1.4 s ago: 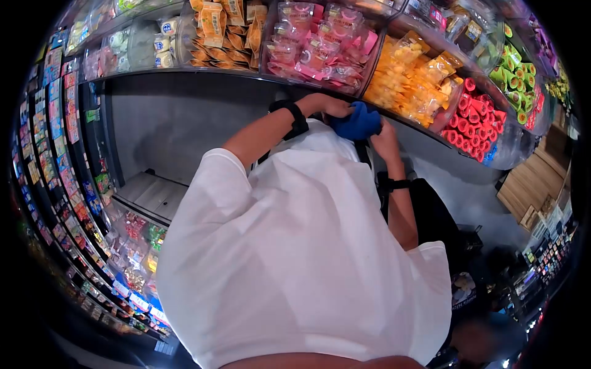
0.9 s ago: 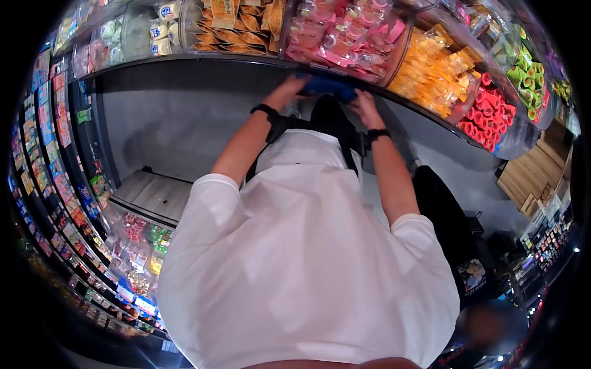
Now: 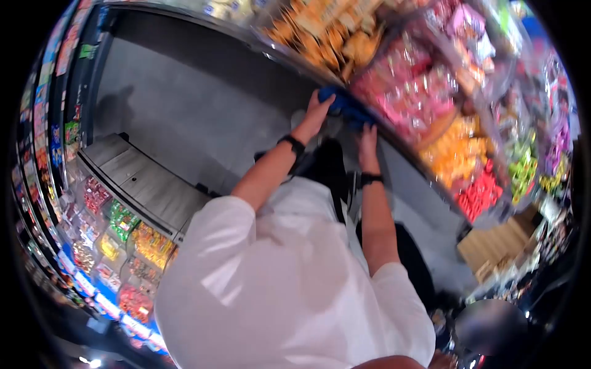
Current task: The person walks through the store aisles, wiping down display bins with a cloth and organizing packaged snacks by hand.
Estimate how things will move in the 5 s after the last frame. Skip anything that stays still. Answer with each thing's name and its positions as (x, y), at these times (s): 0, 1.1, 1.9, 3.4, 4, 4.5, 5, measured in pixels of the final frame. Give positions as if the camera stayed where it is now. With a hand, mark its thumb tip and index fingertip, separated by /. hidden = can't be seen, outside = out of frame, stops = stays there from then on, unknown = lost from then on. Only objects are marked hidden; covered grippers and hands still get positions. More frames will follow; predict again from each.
blue cleaning cloth: (347, 108) (204, 226) (165, 272) (167, 272) (166, 273) (164, 273) (173, 263)
left hand: (335, 95)/(331, 92) (216, 233)/(219, 233) (167, 265)/(170, 273) (166, 264)/(171, 267) (166, 263)/(170, 267) (166, 267)/(168, 266) (177, 258)/(184, 261)
right hand: (367, 123)/(368, 120) (195, 226)/(194, 223) (166, 274)/(164, 273) (166, 274)/(168, 278) (165, 277)/(167, 279) (164, 282)/(166, 283) (165, 266)/(168, 266)

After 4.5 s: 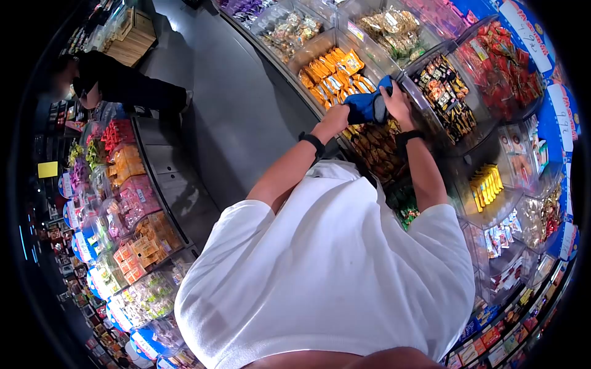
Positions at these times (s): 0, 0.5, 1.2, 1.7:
blue cleaning cloth: (367, 104) (324, 122) (332, 109) (292, 80)
left hand: (346, 117)/(344, 116) (313, 129)/(314, 117) (323, 113)/(323, 112) (287, 75)/(284, 78)
right hand: (381, 87)/(391, 80) (333, 126)/(340, 118) (342, 106)/(351, 100) (293, 85)/(302, 78)

